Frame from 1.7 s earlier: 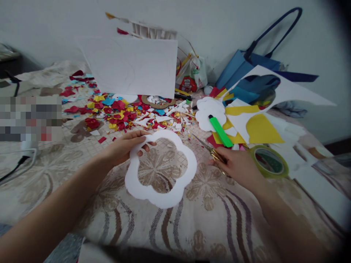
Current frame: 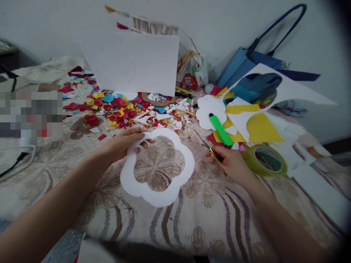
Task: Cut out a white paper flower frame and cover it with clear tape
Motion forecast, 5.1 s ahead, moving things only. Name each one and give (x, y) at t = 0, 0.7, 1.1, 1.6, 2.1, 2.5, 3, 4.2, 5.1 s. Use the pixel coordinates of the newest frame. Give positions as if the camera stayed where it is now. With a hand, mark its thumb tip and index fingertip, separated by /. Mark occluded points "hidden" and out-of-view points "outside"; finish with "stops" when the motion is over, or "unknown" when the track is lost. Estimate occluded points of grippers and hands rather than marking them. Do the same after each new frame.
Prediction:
white paper flower frame: (157, 166) (166, 152) (165, 149) (169, 146) (163, 180) (161, 175) (164, 167) (148, 195) (146, 195)
gold-handled scissors: (211, 151) (210, 147) (208, 148) (209, 148) (201, 159) (202, 157) (200, 156) (201, 162) (201, 163)
left hand: (148, 137)/(148, 134) (147, 133)/(149, 129) (144, 133)/(147, 128) (146, 134)/(150, 130) (148, 127)/(156, 131) (156, 148)/(160, 149) (155, 143)/(158, 144) (152, 154)/(157, 155) (152, 155)/(157, 156)
right hand: (206, 157)/(208, 159) (206, 149)/(201, 157) (205, 151)/(199, 157) (198, 158)/(199, 161) (198, 173)/(201, 175) (196, 164)/(198, 169) (202, 163)/(206, 164) (205, 166)/(201, 161) (206, 166)/(203, 163)

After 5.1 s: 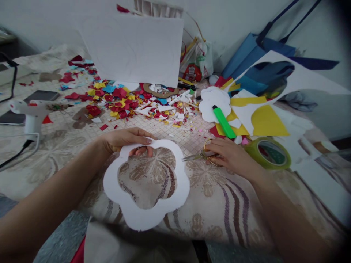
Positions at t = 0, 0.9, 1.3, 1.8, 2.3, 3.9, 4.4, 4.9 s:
white paper flower frame: (146, 183) (150, 172) (153, 165) (156, 158) (158, 154) (187, 120) (176, 121) (175, 126)
gold-handled scissors: (202, 154) (212, 143) (210, 147) (210, 145) (206, 144) (226, 130) (200, 152) (198, 156)
left hand: (153, 144)/(158, 146) (151, 139)/(152, 146) (151, 134)/(152, 141) (151, 132)/(152, 139) (150, 129)/(152, 135) (177, 130)/(180, 133) (167, 128)/(172, 131) (168, 130)/(173, 133)
right hand: (207, 157)/(204, 154) (209, 149)/(211, 150) (204, 152)/(203, 150) (201, 152)/(200, 151) (202, 147)/(197, 151) (221, 132)/(215, 140) (198, 160)/(208, 155) (195, 165)/(208, 160)

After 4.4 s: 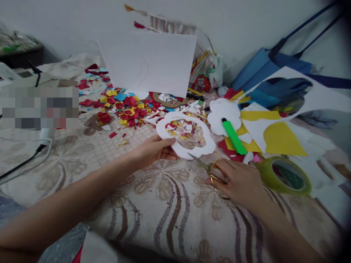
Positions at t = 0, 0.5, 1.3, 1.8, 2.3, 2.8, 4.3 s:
gold-handled scissors: (210, 169) (207, 173) (219, 170) (201, 183) (201, 181) stops
left hand: (176, 141)/(181, 144) (177, 144)/(182, 147) (178, 141)/(185, 143) (181, 145)/(188, 142) (182, 146)/(189, 144) (180, 144)/(187, 142) (182, 147)/(188, 144)
right hand: (207, 178)/(217, 173) (204, 183)/(218, 179) (212, 180)/(210, 180) (201, 187)/(202, 200) (198, 185)/(204, 199) (200, 192)/(201, 203) (198, 183)/(202, 199)

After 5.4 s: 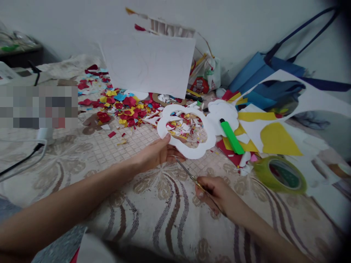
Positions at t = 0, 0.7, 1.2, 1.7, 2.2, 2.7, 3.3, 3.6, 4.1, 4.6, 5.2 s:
white paper flower frame: (186, 131) (194, 135) (194, 131) (198, 124) (200, 126) (186, 121) (189, 128) (190, 128) (191, 128) (192, 129) (190, 127)
gold-handled scissors: (195, 181) (244, 149) (235, 152) (242, 150) (243, 151) (220, 170) (211, 175) (211, 177) (208, 179) (207, 178) (209, 184)
left hand: (171, 134)/(185, 142) (176, 142)/(188, 147) (186, 157)/(189, 154) (184, 154)/(187, 153) (184, 154)/(184, 151) (171, 135)/(170, 133) stops
right hand: (191, 190)/(205, 200) (231, 150)/(230, 160) (221, 154)/(222, 161) (229, 151)/(227, 162) (226, 153)/(225, 157) (228, 177)/(213, 182) (214, 178)/(214, 193) (213, 179)/(216, 194) (212, 182)/(211, 197) (211, 180)/(212, 196) (208, 194)/(218, 200)

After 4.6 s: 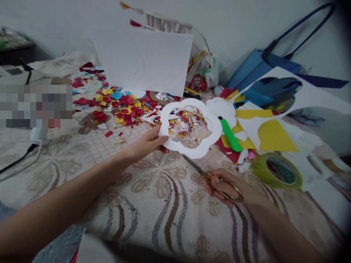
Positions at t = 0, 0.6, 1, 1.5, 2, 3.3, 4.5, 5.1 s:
white paper flower frame: (190, 127) (188, 125) (190, 127) (191, 129) (190, 129) (193, 131) (193, 134) (194, 137)
gold-handled scissors: (206, 176) (208, 182) (206, 179) (204, 177) (204, 177) (239, 145) stops
left hand: (170, 139)/(171, 135) (169, 136)/(170, 133) (170, 138)/(171, 134) (171, 139)/(173, 134) (172, 140)/(174, 131) (171, 139)/(173, 135) (181, 151)/(183, 153) (176, 144)/(183, 141)
right hand: (209, 178)/(210, 193) (206, 191)/(217, 197) (208, 183)/(209, 197) (206, 181)/(207, 195) (203, 181)/(208, 192) (229, 147)/(225, 154) (226, 147)/(225, 154) (224, 149)/(227, 157)

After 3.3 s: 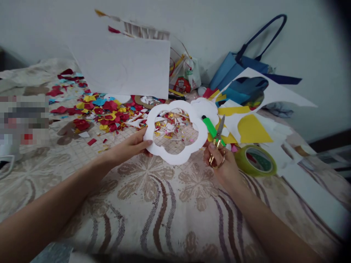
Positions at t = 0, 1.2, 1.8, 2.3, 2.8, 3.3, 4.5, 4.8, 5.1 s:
white paper flower frame: (175, 132) (176, 135) (176, 138) (162, 180) (164, 151) (164, 149) (165, 150) (165, 157) (166, 170)
gold-handled scissors: (217, 141) (216, 142) (215, 142) (198, 153) (202, 149) (201, 151) (205, 150) (211, 145) (212, 144)
left hand: (155, 142)/(158, 137) (165, 152)/(168, 154) (158, 146)/(167, 143) (157, 148)/(160, 151) (147, 132)/(150, 132) (146, 131)/(150, 131) (147, 132)/(149, 132) (149, 135)/(152, 138) (155, 141)/(157, 146)
right hand: (209, 144)/(207, 151) (206, 144)/(207, 150) (205, 146)/(209, 154) (195, 159)/(196, 166) (199, 157)/(207, 161) (199, 158)/(205, 162) (199, 156)/(205, 160) (207, 147)/(203, 156) (205, 147)/(200, 153)

